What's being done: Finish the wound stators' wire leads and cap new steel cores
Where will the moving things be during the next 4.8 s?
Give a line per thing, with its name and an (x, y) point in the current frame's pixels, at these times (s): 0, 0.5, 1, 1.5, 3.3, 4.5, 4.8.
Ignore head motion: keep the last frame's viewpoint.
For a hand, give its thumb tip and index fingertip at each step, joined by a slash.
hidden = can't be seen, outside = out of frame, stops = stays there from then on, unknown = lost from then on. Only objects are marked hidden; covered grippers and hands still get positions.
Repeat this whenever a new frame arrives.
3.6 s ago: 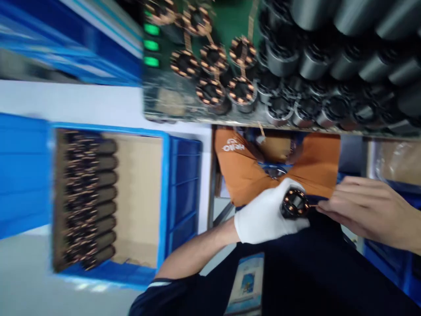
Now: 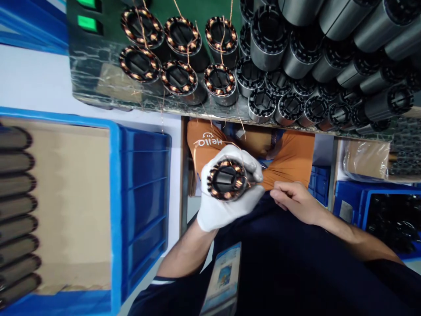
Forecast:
copper-wound stator: (228, 179) (259, 191) (247, 178) (267, 195) (272, 204) (294, 209) (281, 197)
left hand: (276, 201)/(257, 176) (269, 183)/(261, 184) (277, 186)/(265, 175) (286, 202)/(275, 160) (281, 230)/(269, 199) (290, 201)/(292, 201) (290, 203)/(288, 196)
right hand: (270, 193)/(282, 211) (265, 193)/(264, 217) (269, 196)/(280, 204) (263, 182)/(267, 184) (288, 199)/(301, 207) (307, 222)/(313, 218) (302, 199)/(320, 202)

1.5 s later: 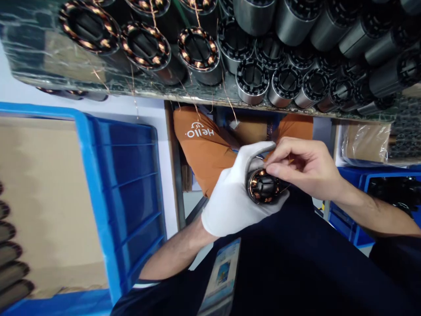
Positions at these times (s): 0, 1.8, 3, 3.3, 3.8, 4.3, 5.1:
copper-wound stator: (264, 184) (271, 193) (295, 197) (281, 186) (276, 192) outside (35, 28)
left hand: (285, 191)/(271, 146) (281, 220)/(267, 189) (289, 190)/(291, 190) (289, 192)/(287, 185) (285, 206)/(285, 189) (56, 71)/outside (84, 71)/(39, 37)
right hand: (259, 170)/(264, 172) (287, 187)/(301, 195) (309, 210)/(314, 205) (303, 186)/(322, 189) (302, 188)/(308, 202) (271, 185)/(257, 186) unknown

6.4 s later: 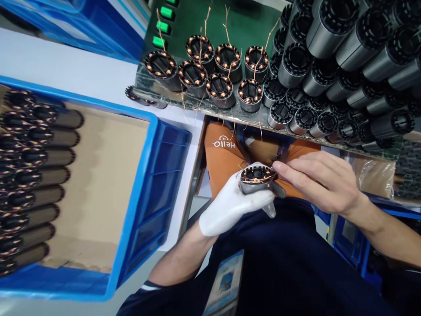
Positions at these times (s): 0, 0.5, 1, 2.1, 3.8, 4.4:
copper-wound stator: (257, 180) (255, 176) (261, 176) (259, 182) (268, 193) hidden
left hand: (277, 200)/(274, 185) (292, 193)/(267, 166) (285, 183)/(271, 159) (284, 183)/(274, 172) (272, 189)/(274, 182) unknown
right hand: (285, 176)/(269, 173) (316, 179)/(301, 196) (287, 195)/(284, 198) (298, 222)/(321, 231) unknown

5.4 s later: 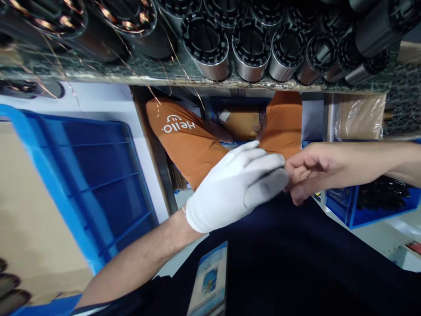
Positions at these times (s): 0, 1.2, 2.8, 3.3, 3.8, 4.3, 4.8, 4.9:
copper-wound stator: hidden (276, 184) (174, 166) (191, 173) (191, 177) (202, 158) (236, 165) (231, 183)
teal-handled wire cutters: hidden hidden hidden (248, 164) (245, 167) (238, 151) (257, 137) (256, 156)
left hand: (271, 182)/(279, 180) (275, 176)/(268, 187) (213, 154)/(173, 135) (231, 168)/(190, 144) (229, 171)/(191, 149) (220, 158)/(204, 148) (231, 191)/(216, 163) (240, 202)/(240, 177)
right hand: (283, 196)/(297, 188) (291, 191)/(306, 190) unknown

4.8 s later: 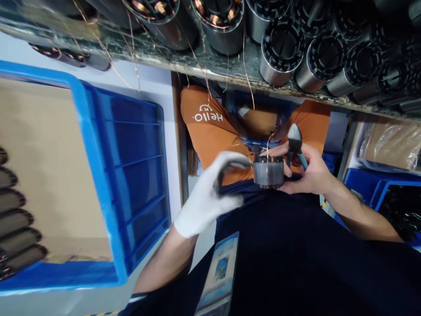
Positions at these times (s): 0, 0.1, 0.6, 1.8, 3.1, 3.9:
copper-wound stator: (268, 171) (263, 189) (261, 182) (280, 180) (89, 217) outside
teal-handled wire cutters: (296, 147) (294, 167) (299, 191) (300, 178) (280, 146) (263, 169)
left hand: (259, 196)/(250, 165) (268, 209)/(269, 184) (282, 200)/(279, 183) (287, 184)/(286, 176) (83, 234)/(71, 238) outside
right hand: (270, 193)/(267, 160) (271, 204)/(264, 173) (307, 192)/(271, 174) (310, 179)/(281, 156) (277, 157)/(273, 156) (258, 176)/(256, 174)

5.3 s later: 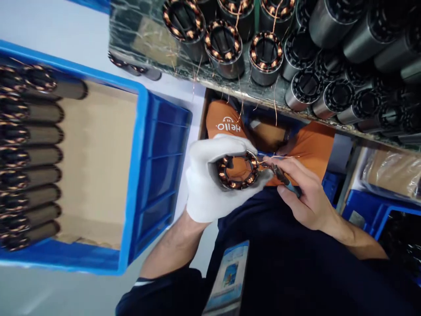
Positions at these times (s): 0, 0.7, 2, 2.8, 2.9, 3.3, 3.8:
copper-wound stator: (237, 171) (251, 165) (274, 183) (284, 182) (283, 182) (282, 184) (280, 201)
teal-handled wire cutters: (285, 180) (279, 167) (307, 196) (305, 190) (304, 184) (302, 184) (286, 173)
left hand: (276, 185)/(255, 158) (263, 166)/(254, 154) (293, 202)/(287, 187) (292, 193)/(287, 185) (292, 191)/(290, 182) (296, 197)/(293, 189) (281, 214)/(282, 202)
right hand: (276, 187)/(261, 162) (269, 171)/(262, 164) (311, 195)/(286, 178) (311, 189)/(286, 169) (310, 186)/(286, 165) (301, 190)/(282, 169) (288, 201)/(280, 197)

